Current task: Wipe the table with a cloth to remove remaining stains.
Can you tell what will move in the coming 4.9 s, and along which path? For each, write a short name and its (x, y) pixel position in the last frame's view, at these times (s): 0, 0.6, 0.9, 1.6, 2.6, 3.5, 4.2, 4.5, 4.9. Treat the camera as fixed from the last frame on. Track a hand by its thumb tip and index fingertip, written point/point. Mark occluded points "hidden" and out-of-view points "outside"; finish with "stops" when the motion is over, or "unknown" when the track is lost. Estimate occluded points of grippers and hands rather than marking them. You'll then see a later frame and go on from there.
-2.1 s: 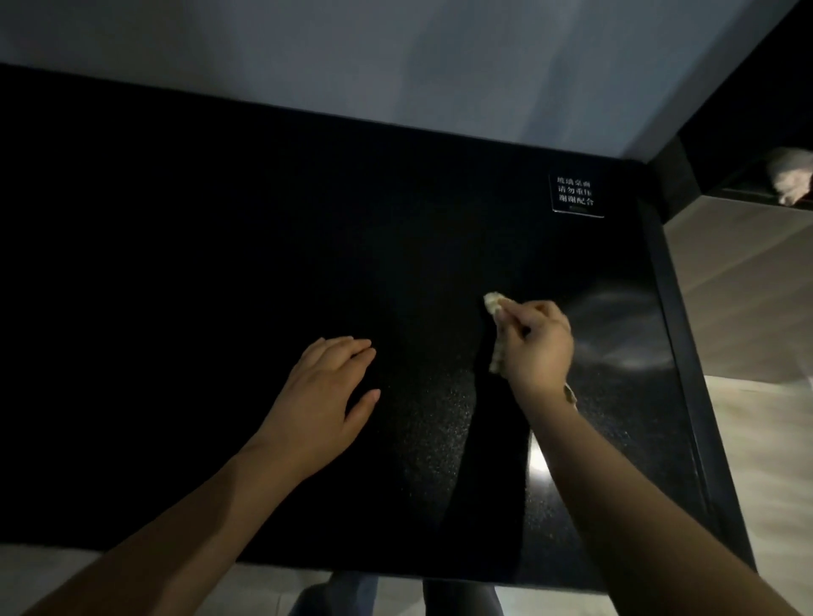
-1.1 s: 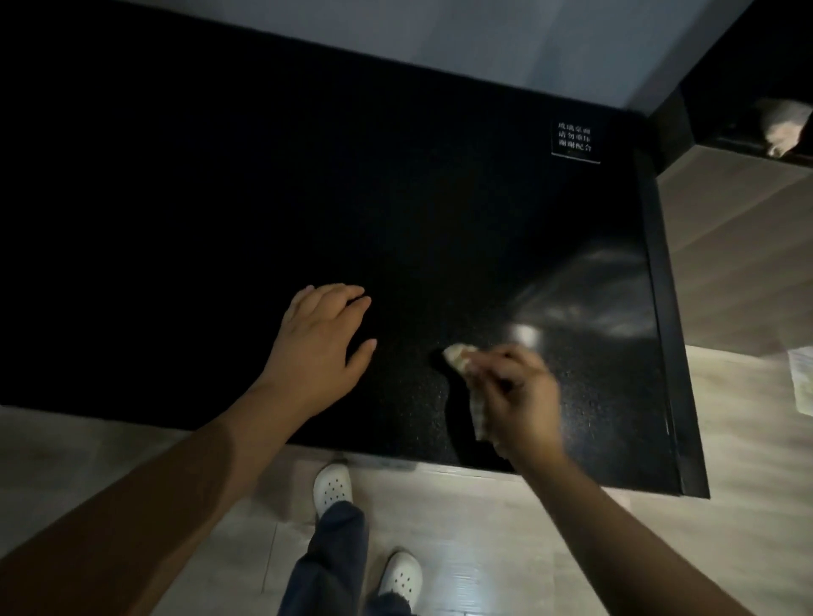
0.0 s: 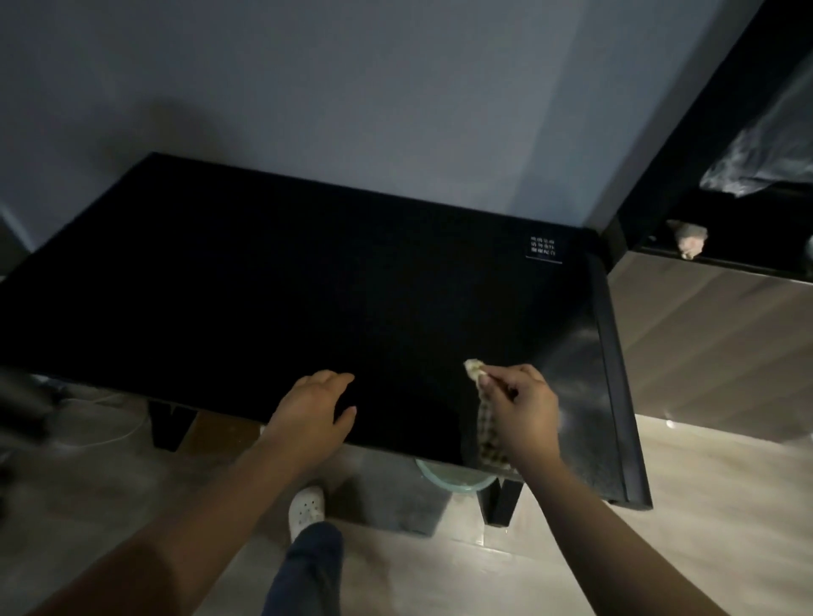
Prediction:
small checkered cloth: (488, 417) (442, 292) (466, 248) (460, 221) (476, 247) (426, 280) (431, 295) (437, 297) (458, 308)
left hand: (357, 400)/(352, 363) (333, 264)/(338, 247) (358, 241)/(358, 230) (381, 243)/(374, 226) (380, 252)/(374, 227) (379, 272)/(375, 250) (376, 300)/(377, 268) (376, 302)/(377, 270) (372, 328)/(372, 288)
right hand: (487, 376)/(482, 368) (446, 263)/(447, 259) (467, 225)/(469, 223) (459, 226)/(459, 222) (474, 242)/(475, 236) (426, 291)/(422, 274) (428, 295)/(427, 285) (434, 307)/(433, 298) (459, 311)/(456, 297)

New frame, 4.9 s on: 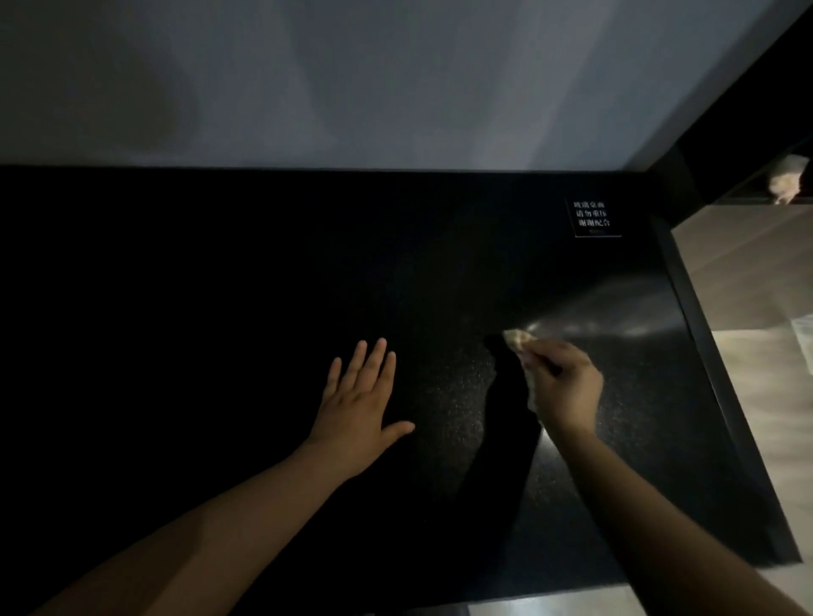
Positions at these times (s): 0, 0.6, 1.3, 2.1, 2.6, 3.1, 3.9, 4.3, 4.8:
small checkered cloth: (525, 358) (531, 413) (542, 463) (551, 567) (517, 412) (504, 247) (429, 219) (448, 227) (453, 217)
left hand: (412, 418)/(390, 348) (408, 419)/(389, 357) (419, 500)/(398, 433) (403, 568)/(365, 497) (342, 448)/(325, 391) (366, 323)/(352, 288) (365, 287)/(333, 264) (364, 293)/(331, 268) (364, 292)/(332, 256)
right hand: (523, 358)/(520, 343) (531, 408)/(525, 394) (538, 453)/(531, 443) (549, 536)/(545, 520) (519, 376)/(520, 359) (505, 217)/(504, 208) (430, 223)/(427, 214) (448, 218)/(443, 211) (453, 227)/(451, 207)

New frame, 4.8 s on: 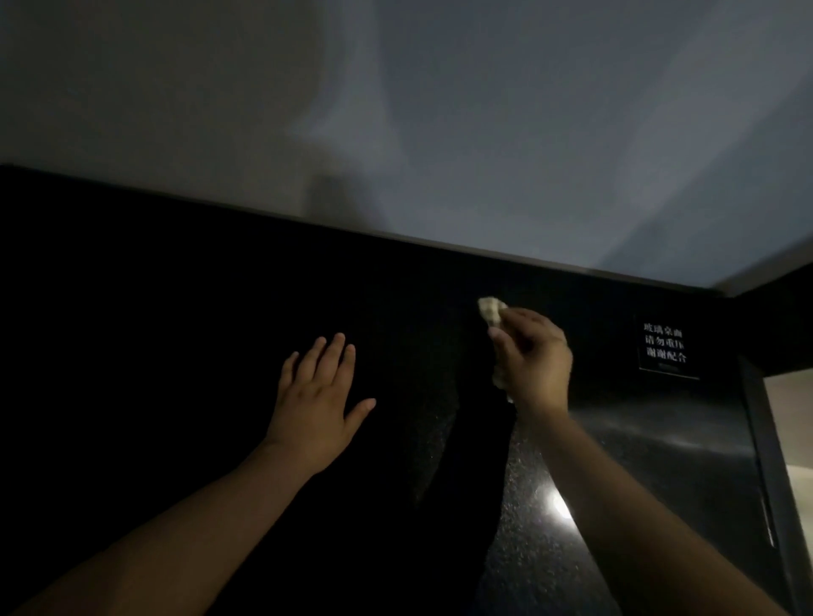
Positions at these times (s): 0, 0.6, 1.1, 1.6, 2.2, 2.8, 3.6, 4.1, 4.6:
small checkered cloth: (494, 323) (477, 412) (425, 483) (417, 510) (418, 551) (425, 568) outside outside outside
left hand: (372, 393)/(348, 339) (373, 394)/(348, 339) (364, 406)/(344, 347) (332, 512)/(325, 440) (340, 501)/(327, 439) outside/(318, 543) outside outside outside
right hand: (492, 335)/(494, 311) (472, 408)/(472, 386) (435, 504)/(426, 484) (416, 541)/(409, 516) (422, 584)/(416, 560) (426, 611)/(417, 581) outside outside outside/(386, 608)

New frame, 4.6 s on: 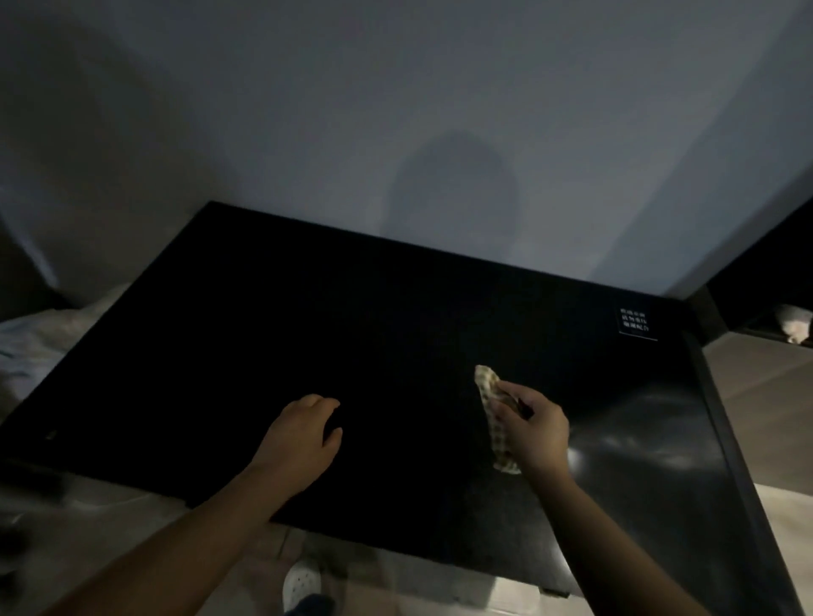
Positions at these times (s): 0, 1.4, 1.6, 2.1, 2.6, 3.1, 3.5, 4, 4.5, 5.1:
small checkered cloth: (495, 419) (464, 294) (490, 271) (474, 293) (462, 333) (472, 322) (497, 319) (483, 337) (441, 400) (434, 418)
left hand: (344, 420)/(340, 392) (406, 287)/(390, 278) (407, 293)/(390, 278) (407, 296)/(390, 280) (403, 306)/(389, 281) (402, 308)/(390, 283) (406, 322)/(393, 292) (399, 361)/(392, 325) (399, 363)/(393, 327) (389, 403)/(385, 366)
right hand: (496, 400)/(500, 380) (465, 305)/(464, 293) (491, 275)/(492, 268) (476, 305)/(476, 293) (464, 344)/(461, 327) (473, 332)/(472, 319) (499, 321)/(501, 315) (484, 347)/(483, 333) (445, 412)/(440, 391) (438, 434)/(433, 414)

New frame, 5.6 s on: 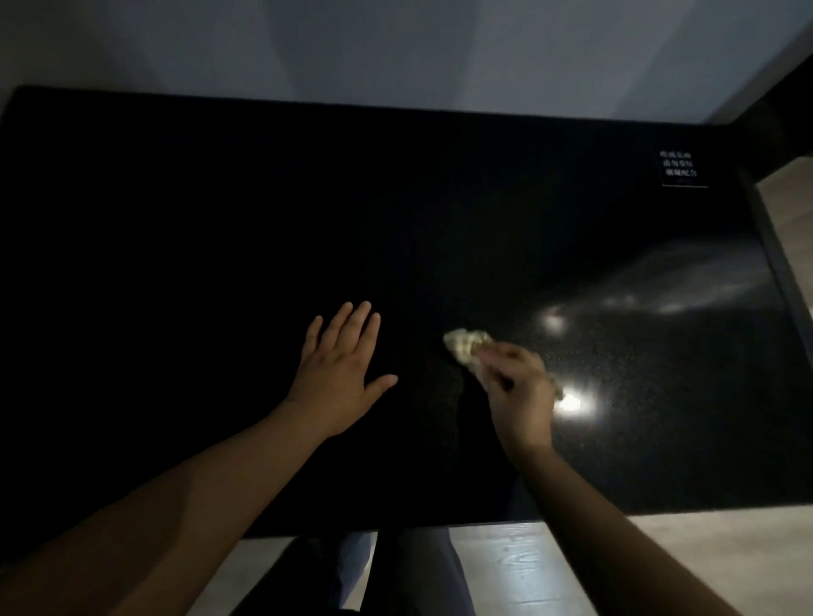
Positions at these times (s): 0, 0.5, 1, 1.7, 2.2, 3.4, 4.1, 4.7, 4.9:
small checkered cloth: (471, 349) (514, 318) (503, 383) (513, 445) (496, 481) (441, 113) (435, 148) (433, 181) (432, 178)
left hand: (396, 368)/(374, 307) (398, 371)/(379, 310) (399, 410)/(375, 351) (393, 476)/(359, 412) (390, 471)/(363, 410) (352, 199)/(316, 157) (363, 212)/(320, 169) (358, 214)/(321, 168) (346, 233)/(320, 192)
right hand: (479, 370)/(474, 350) (516, 326)/(512, 308) (511, 395)/(508, 378) (514, 450)/(512, 430) (508, 479)/(503, 458) (448, 102)/(447, 96) (436, 141)/(434, 129) (436, 185)/(431, 168) (431, 193)/(428, 179)

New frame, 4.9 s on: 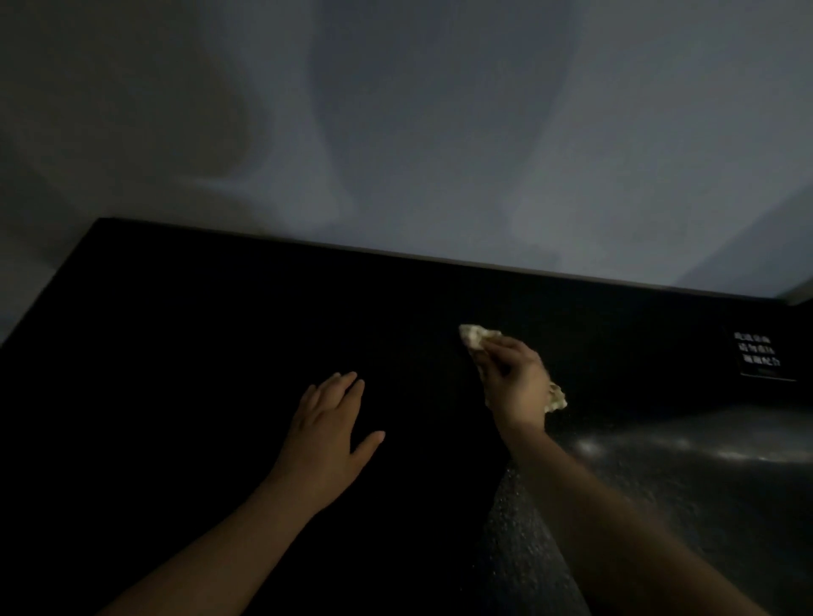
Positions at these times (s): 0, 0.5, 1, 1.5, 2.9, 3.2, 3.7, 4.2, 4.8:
small checkered cloth: (481, 345) (486, 369) (459, 450) (425, 513) (469, 570) (430, 571) (473, 597) outside outside
left hand: (386, 420)/(362, 364) (352, 496)/(331, 414) (346, 493)/(329, 414) (351, 483)/(329, 414) outside/(315, 524) outside/(316, 525) outside/(320, 528) outside outside
right hand: (479, 362)/(477, 346) (491, 382)/(489, 365) (462, 456)/(458, 436) (435, 530)/(419, 513) (471, 571)/(469, 550) (436, 603)/(431, 578) (477, 595)/(476, 572) outside/(486, 591) outside

